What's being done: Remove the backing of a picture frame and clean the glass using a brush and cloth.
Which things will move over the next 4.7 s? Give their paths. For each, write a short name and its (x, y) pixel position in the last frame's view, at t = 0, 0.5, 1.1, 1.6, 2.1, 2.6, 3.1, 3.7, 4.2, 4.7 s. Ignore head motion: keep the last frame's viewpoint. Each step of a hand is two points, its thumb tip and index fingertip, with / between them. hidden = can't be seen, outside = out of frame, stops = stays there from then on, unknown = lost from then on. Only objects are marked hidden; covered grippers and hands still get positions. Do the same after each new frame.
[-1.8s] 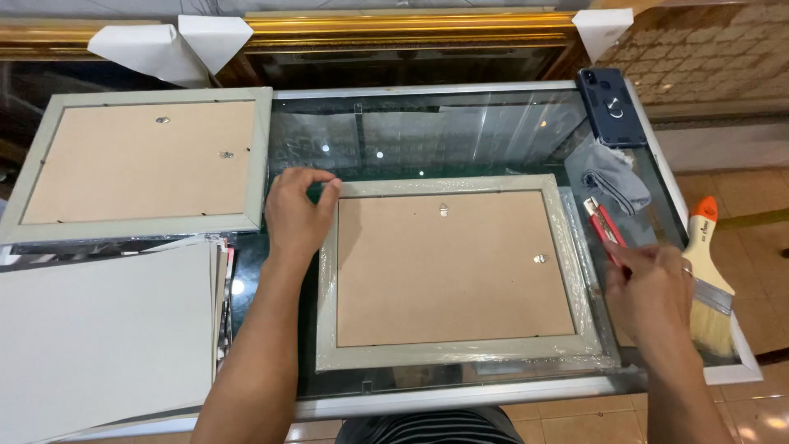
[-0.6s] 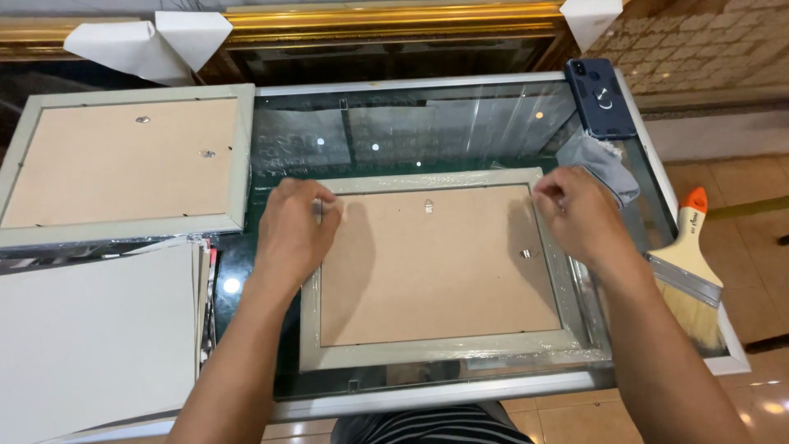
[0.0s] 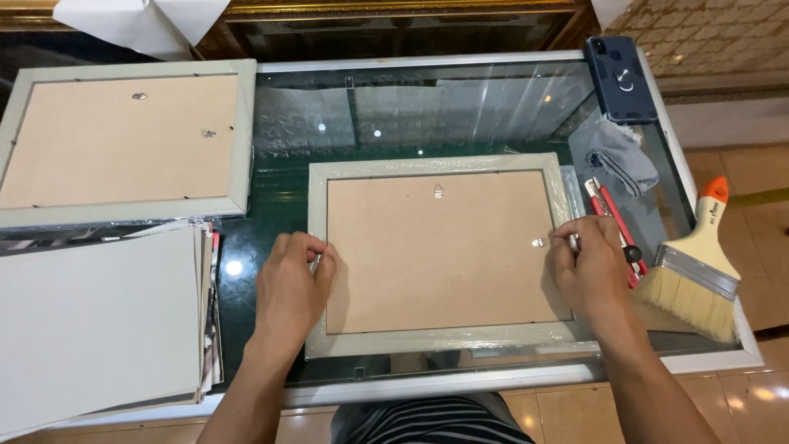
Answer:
brown backing board: (441, 250) (441, 250) (437, 251) (455, 253) (474, 246) (491, 77) (460, 102) (451, 88) (447, 84) (434, 102)
clear plastic film: hidden hidden hidden hidden hidden (430, 245) (428, 229) (421, 233) (412, 230) (401, 234)
left hand: (328, 257)/(323, 255) (373, 332)/(370, 331) (378, 335)/(347, 288) (383, 336)/(342, 278) (352, 307)/(329, 277) (343, 94)/(329, 92) (356, 128)/(336, 118) (359, 138)/(332, 126) (360, 139)/(329, 118) (355, 138)/(322, 111)
right hand: (558, 245)/(558, 239) (529, 326)/(530, 323) (547, 253)/(553, 247) (572, 235)/(566, 247) (626, 259)/(631, 211) (591, 93)/(615, 91) (538, 138)/(544, 129) (525, 146)/(540, 133) (523, 148)/(549, 117) (525, 148)/(551, 111)

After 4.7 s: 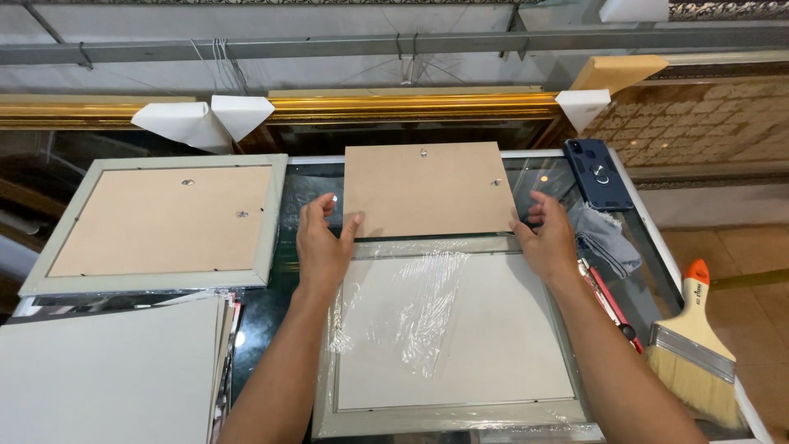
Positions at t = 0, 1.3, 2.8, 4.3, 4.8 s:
clear plastic film: (401, 308) (397, 196) stops
left hand: (359, 221)/(331, 198) (330, 257)/(303, 199) (386, 286)/(360, 244) (339, 259)/(336, 242) (339, 259)/(337, 242)
right hand: (513, 227)/(533, 195) (476, 261)/(476, 216) (497, 200)/(513, 167) unknown

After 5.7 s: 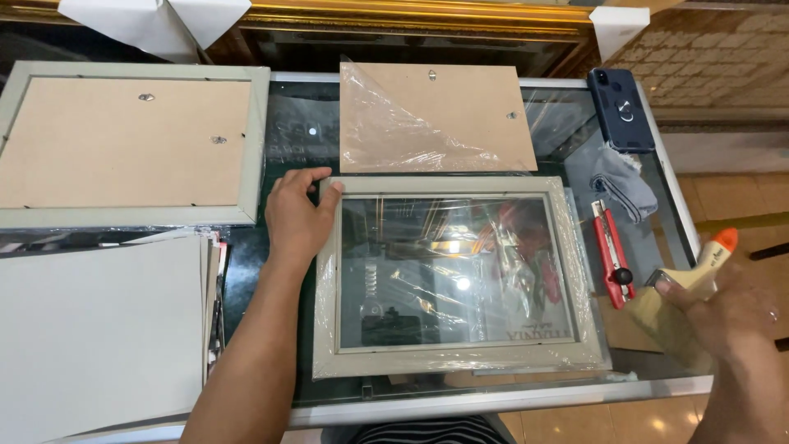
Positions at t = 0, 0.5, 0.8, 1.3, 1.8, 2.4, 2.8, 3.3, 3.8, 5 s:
wide paintbrush with orange-tipped handle: (685, 294) (697, 302) (730, 265) (455, 204) (512, 216) (376, 258) (600, 283) (363, 323) (611, 275) (441, 368)
left hand: (335, 189)/(327, 177) (336, 189)/(327, 177) (330, 186)/(329, 179) (331, 185)/(334, 178) (332, 186)/(333, 180) (334, 184)/(334, 180) (331, 185)/(331, 180) (331, 184)/(330, 177) (331, 184)/(331, 179) (355, 192)/(336, 181)
right hand: (667, 284)/(698, 291) (696, 283)/(728, 300) (767, 255)/(754, 225) (457, 196)/(453, 169) (504, 219)/(503, 185) (374, 262)/(373, 225) (599, 278)/(597, 245) (358, 326)/(357, 282) (607, 277)/(606, 262) (458, 381)/(427, 350)

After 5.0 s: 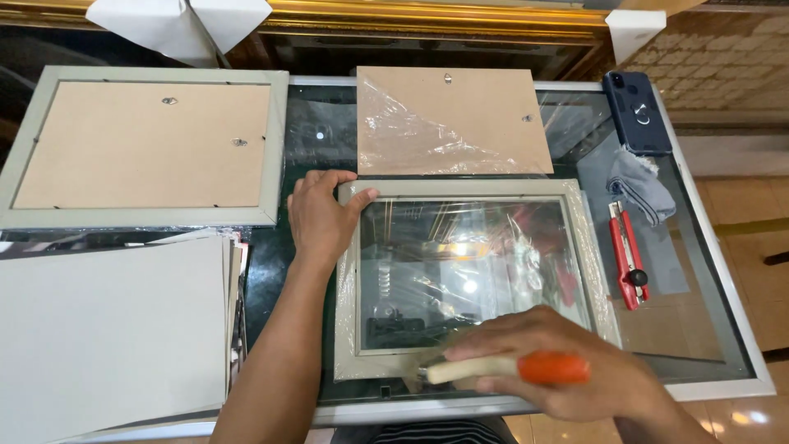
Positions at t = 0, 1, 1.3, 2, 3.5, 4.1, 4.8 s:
wide paintbrush with orange-tipped handle: (475, 368) (538, 307) (579, 230) (590, 241) (645, 264) (640, 314) (590, 346)
right hand: (483, 382)/(451, 351) (545, 324)/(518, 302) (574, 249)/(557, 226) (571, 251)/(566, 205) (615, 263)/(613, 234) (631, 315)/(617, 281) (580, 356)/(551, 332)

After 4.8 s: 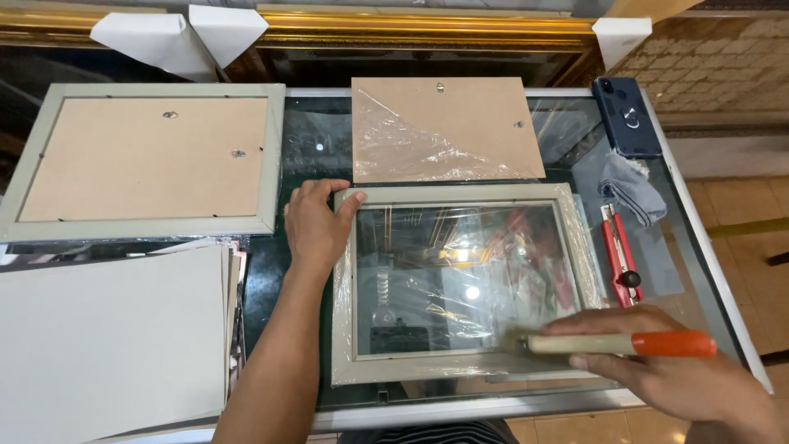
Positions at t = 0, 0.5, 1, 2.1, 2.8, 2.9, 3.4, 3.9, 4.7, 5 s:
wide paintbrush with orange-tipped handle: (586, 344) (489, 330) (428, 300) (427, 270) (513, 215) (497, 217) (363, 212) (496, 260) (558, 298) (368, 296)
left hand: (359, 197)/(345, 190) (358, 197)/(344, 190) (359, 196)/(345, 189) (427, 257)/(436, 227) (521, 211)/(514, 206) (498, 210)/(493, 203) (375, 212)/(370, 202) (500, 258)/(496, 251) (560, 301)/(556, 294) (378, 299)/(378, 297)
right hand: (575, 355)/(547, 331) (490, 339)/(456, 317) (439, 323)/(399, 296) (425, 284)/(426, 235) (564, 184)/(548, 167) (562, 184)/(549, 167) (564, 182)/(548, 168) (565, 181)/(547, 168) (563, 184)/(548, 169) (557, 186)/(547, 172)

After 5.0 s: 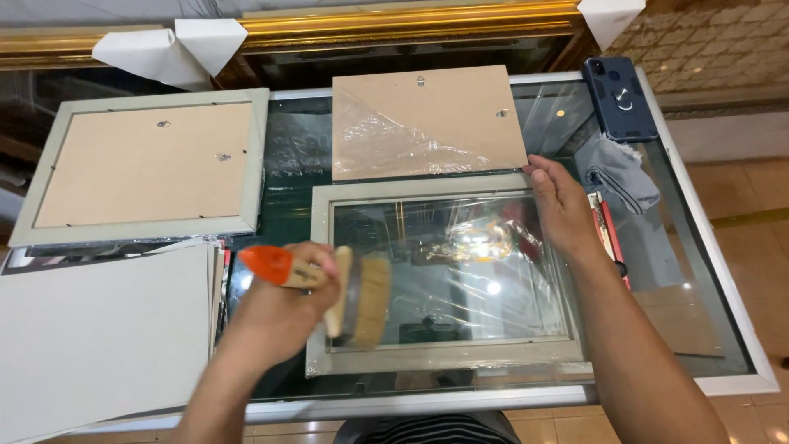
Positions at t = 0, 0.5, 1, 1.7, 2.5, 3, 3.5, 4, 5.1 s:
wide paintbrush with orange-tipped handle: (327, 286) (376, 254) (357, 354) (472, 205) (528, 272) (384, 326) (616, 309) (523, 312) (474, 227)
left hand: (337, 289)/(337, 287) (338, 202)/(353, 192) (324, 181)/(329, 179) (334, 184)/(327, 182) stops
right hand: (535, 176)/(529, 161) (385, 279)/(381, 260) (381, 372)/(330, 337) (454, 206)/(452, 176) (516, 267)/(514, 234) (389, 322)/(376, 283) (597, 301)/(603, 263) (511, 308)/(504, 272) (474, 248)/(460, 225)

